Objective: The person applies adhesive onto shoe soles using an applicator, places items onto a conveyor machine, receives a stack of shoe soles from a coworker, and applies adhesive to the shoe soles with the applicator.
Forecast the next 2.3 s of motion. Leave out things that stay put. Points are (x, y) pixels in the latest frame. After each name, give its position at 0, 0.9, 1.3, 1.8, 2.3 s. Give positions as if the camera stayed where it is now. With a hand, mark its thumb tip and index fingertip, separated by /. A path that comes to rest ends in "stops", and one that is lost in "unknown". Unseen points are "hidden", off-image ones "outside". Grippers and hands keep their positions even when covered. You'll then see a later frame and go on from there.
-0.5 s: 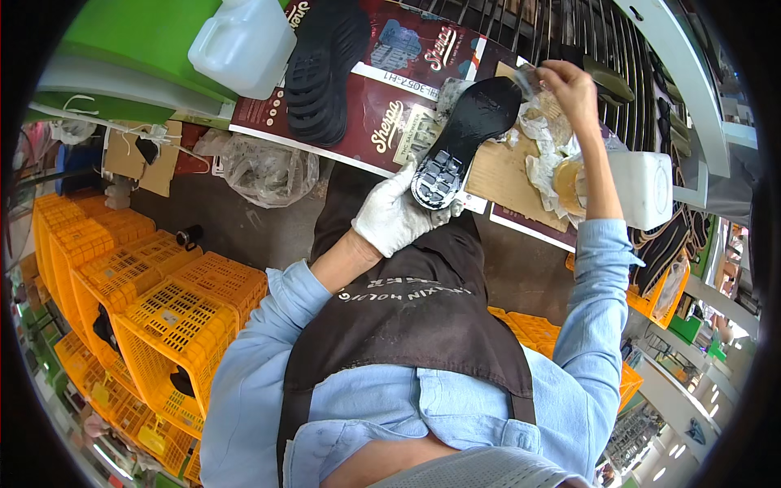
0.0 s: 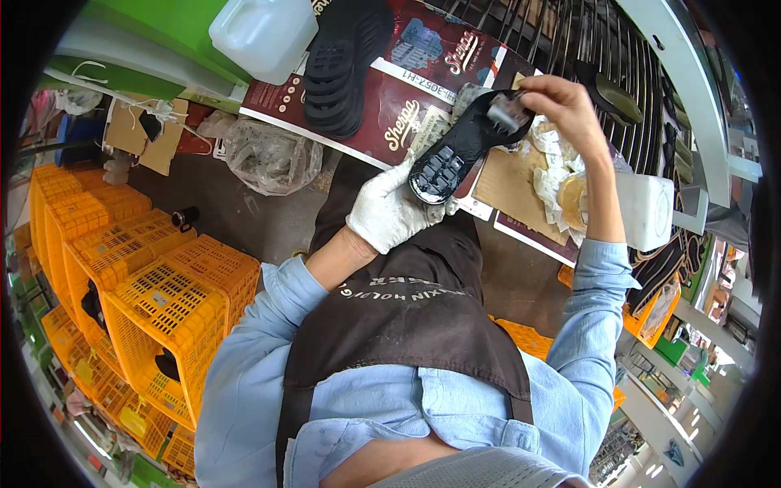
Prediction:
black shoe sole: (467, 142) (470, 143) (470, 140) (442, 130) hidden
adhesive applicator brush: (510, 109) (522, 83) (504, 77) (590, 135) (573, 160)
left hand: (404, 156)/(438, 154) (396, 152)/(430, 151) (397, 148)/(431, 150) (336, 170)/(377, 142) unknown
right hand: (530, 93)/(526, 81) (540, 72)/(541, 68) (522, 66)/(519, 61) (609, 147)/(609, 134) (592, 171)/(594, 158)

